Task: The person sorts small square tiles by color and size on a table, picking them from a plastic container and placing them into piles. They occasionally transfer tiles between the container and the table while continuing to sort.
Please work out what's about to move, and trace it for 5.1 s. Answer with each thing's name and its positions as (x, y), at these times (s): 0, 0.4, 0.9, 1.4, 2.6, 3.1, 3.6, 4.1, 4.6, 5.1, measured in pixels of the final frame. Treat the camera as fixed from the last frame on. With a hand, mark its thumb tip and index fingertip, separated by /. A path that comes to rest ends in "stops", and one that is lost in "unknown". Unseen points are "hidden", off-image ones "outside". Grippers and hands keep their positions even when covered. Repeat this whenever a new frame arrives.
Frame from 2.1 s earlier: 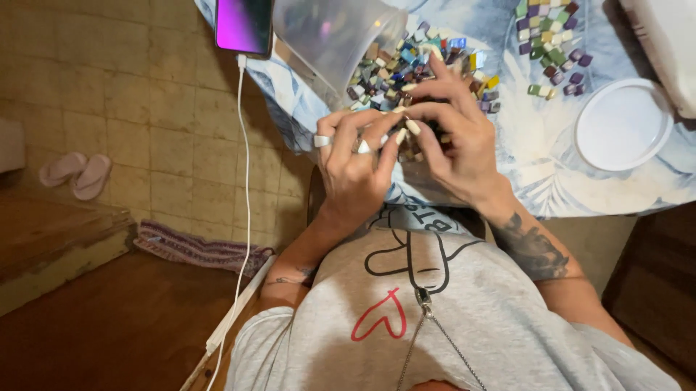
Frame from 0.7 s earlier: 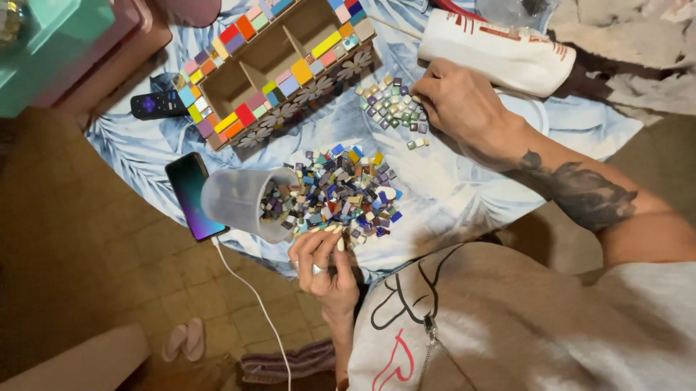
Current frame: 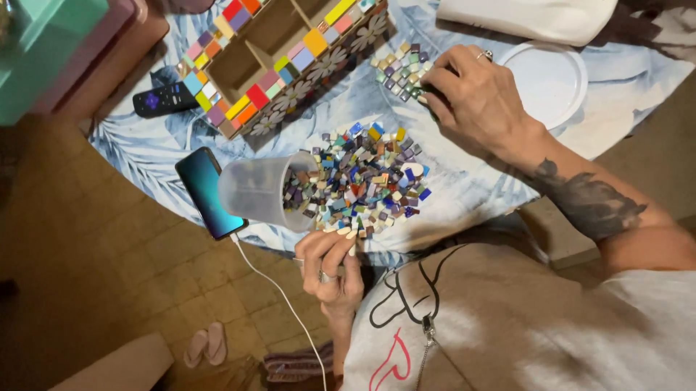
small lilac tile: hidden hidden hidden hidden hidden (366, 145) (424, 112) hidden hidden hidden
left hand: (345, 247)/(353, 237) (311, 271)/(306, 260) (302, 261)/(299, 249) (314, 255)/(313, 242) (324, 247)/(323, 236) (325, 249)/(323, 238) (342, 232)/(343, 221) (332, 248)/(324, 241) (314, 259)/(308, 248) (314, 260)/(310, 250)
right hand: (426, 90)/(432, 78) (407, 107)/(410, 93) (342, 232)/(324, 222) (388, 219)/(368, 207) (336, 182)/(340, 171) (366, 144)/(367, 145) (424, 114)/(446, 89) (435, 93)/(437, 66) (344, 179)/(341, 161) (339, 169)/(352, 158)

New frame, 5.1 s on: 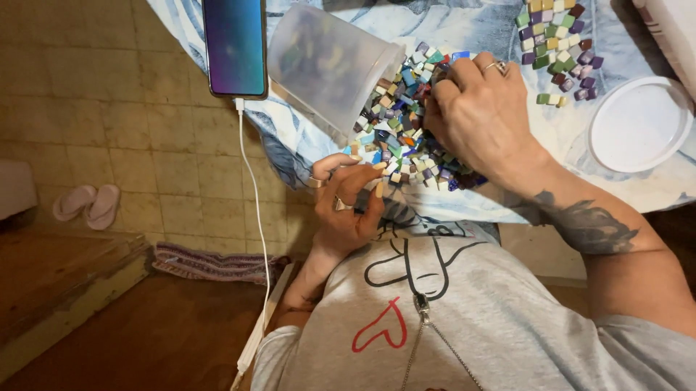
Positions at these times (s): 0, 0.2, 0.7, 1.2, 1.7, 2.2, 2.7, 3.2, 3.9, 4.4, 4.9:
small pale green tile: hidden (441, 114) (492, 115) (571, 82) (609, 70) hidden hidden hidden hidden hidden hidden
left hand: (377, 184)/(379, 172) (381, 180)/(385, 170) (416, 179)/(422, 169) (425, 176)/(433, 166) (413, 182)/(419, 170) (387, 191)/(388, 177) (371, 194)/(372, 179) (370, 188)/(373, 174) (362, 186)/(368, 174) (368, 188)/(375, 176) (375, 183)/(384, 176)
right hand: (430, 96)/(450, 93) (448, 112)/(452, 120) (495, 117)/(493, 117) (561, 90)/(632, 59) (610, 69)/(658, 47) (581, 76)/(604, 60) (407, 133)/(374, 103) (449, 176)/(437, 143) (410, 162)/(423, 138) (403, 151)/(391, 129) (400, 131)/(399, 128)

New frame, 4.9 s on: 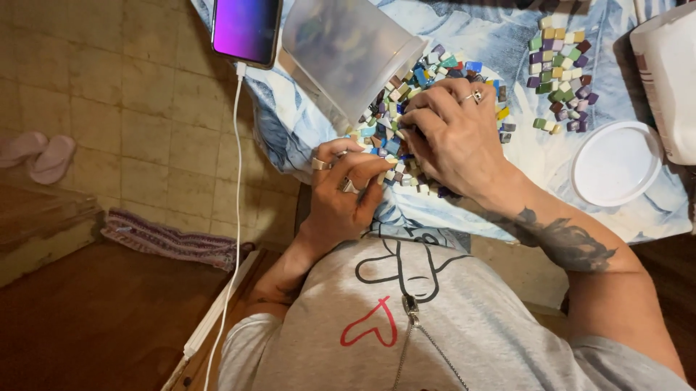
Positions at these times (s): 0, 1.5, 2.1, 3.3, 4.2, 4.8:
left hand: (379, 170)/(391, 164) (375, 171)/(385, 163) (359, 171)/(373, 166) (391, 171)/(400, 165) (388, 177)/(404, 171) (388, 181)/(401, 173)
right hand: (407, 125)/(407, 121) (482, 104)/(484, 89) (397, 97)/(408, 85) (452, 144)/(459, 124) (456, 134)/(470, 123) (459, 124)/(464, 122)

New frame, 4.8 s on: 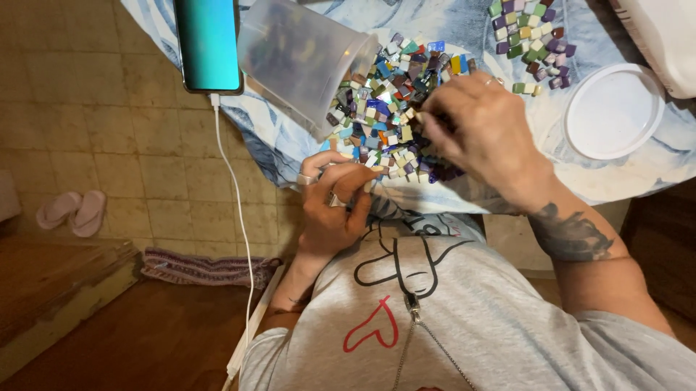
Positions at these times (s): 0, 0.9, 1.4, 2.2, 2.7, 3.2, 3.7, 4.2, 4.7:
left hand: (365, 183)/(375, 172) (391, 181)/(401, 176) (385, 184)/(395, 179) (360, 184)/(375, 175) (355, 179)/(363, 171) (357, 177)/(364, 168) (358, 179)/(364, 169) (329, 157)/(327, 143) (315, 161)/(314, 155)
right hand: (429, 112)/(434, 109) (585, 78)/(591, 58) (539, 71)/(549, 63) (422, 109)/(419, 97) (396, 136)/(373, 107) (426, 154)/(410, 133) (431, 88)/(416, 51) (421, 134)/(406, 113) (464, 27)/(453, 8)

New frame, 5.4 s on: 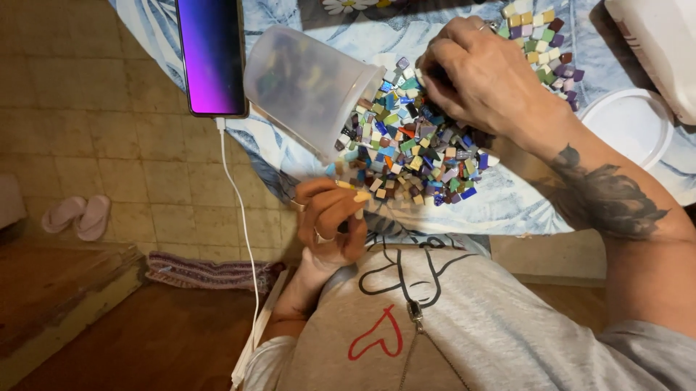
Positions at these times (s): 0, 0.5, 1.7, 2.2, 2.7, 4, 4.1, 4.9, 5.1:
left hand: (359, 214)/(356, 205) (449, 214)/(460, 182) (511, 247)/(529, 247) (492, 190)/(492, 152) (454, 179)/(450, 157) (454, 179)/(452, 151) (455, 180)/(452, 151) (458, 188)/(470, 163) (468, 189)/(480, 169)
right hand: (425, 77)/(434, 63) (483, 121)/(497, 115) (599, 62)/(591, 49) (491, 130)/(470, 113) (506, 152)/(497, 135) (483, 99)/(484, 85) (464, 98)/(477, 76) (510, 91)/(495, 64) (513, 97)/(504, 69)

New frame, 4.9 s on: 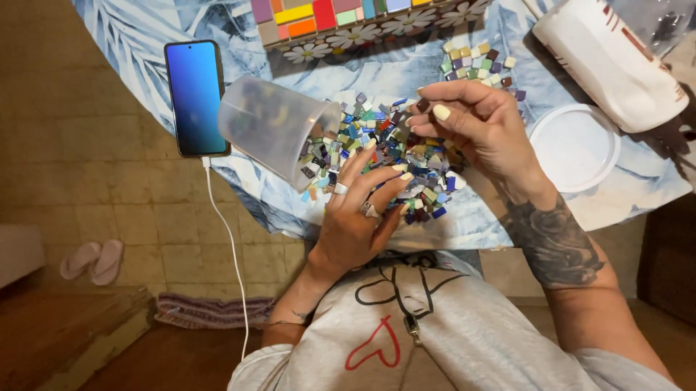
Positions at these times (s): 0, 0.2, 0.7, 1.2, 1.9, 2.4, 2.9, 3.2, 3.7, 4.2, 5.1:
translucent plastic container: (277, 128) (277, 128) (277, 128) (277, 128) (278, 121) (268, 126) (285, 121) (292, 125) (296, 124) (281, 130) (328, 131)
small dark brown tile: (423, 105) (429, 108) (474, 93) (514, 80) (514, 80) (514, 80) (514, 80) (514, 80) (514, 80) (514, 80) hidden
left hand: (402, 203)/(407, 179) (414, 203)/(418, 184) (357, 229)/(361, 227) (308, 198)/(270, 153) (258, 145)/(245, 94) (232, 152)/(229, 99) (288, 159)/(257, 103) (309, 161)/(273, 109) (311, 162)/(272, 110) (258, 159)/(221, 109) (313, 218)/(241, 141)
right hand: (436, 115)/(423, 94) (441, 120)/(431, 98) (541, 76)/(541, 63) (642, 45)/(618, 89) (395, 198)/(379, 191) (379, 200)/(368, 199) (323, 165)/(299, 159) (338, 153)/(310, 149) (358, 174)/(323, 168) (392, 195)/(367, 177) (353, 116)/(367, 124)

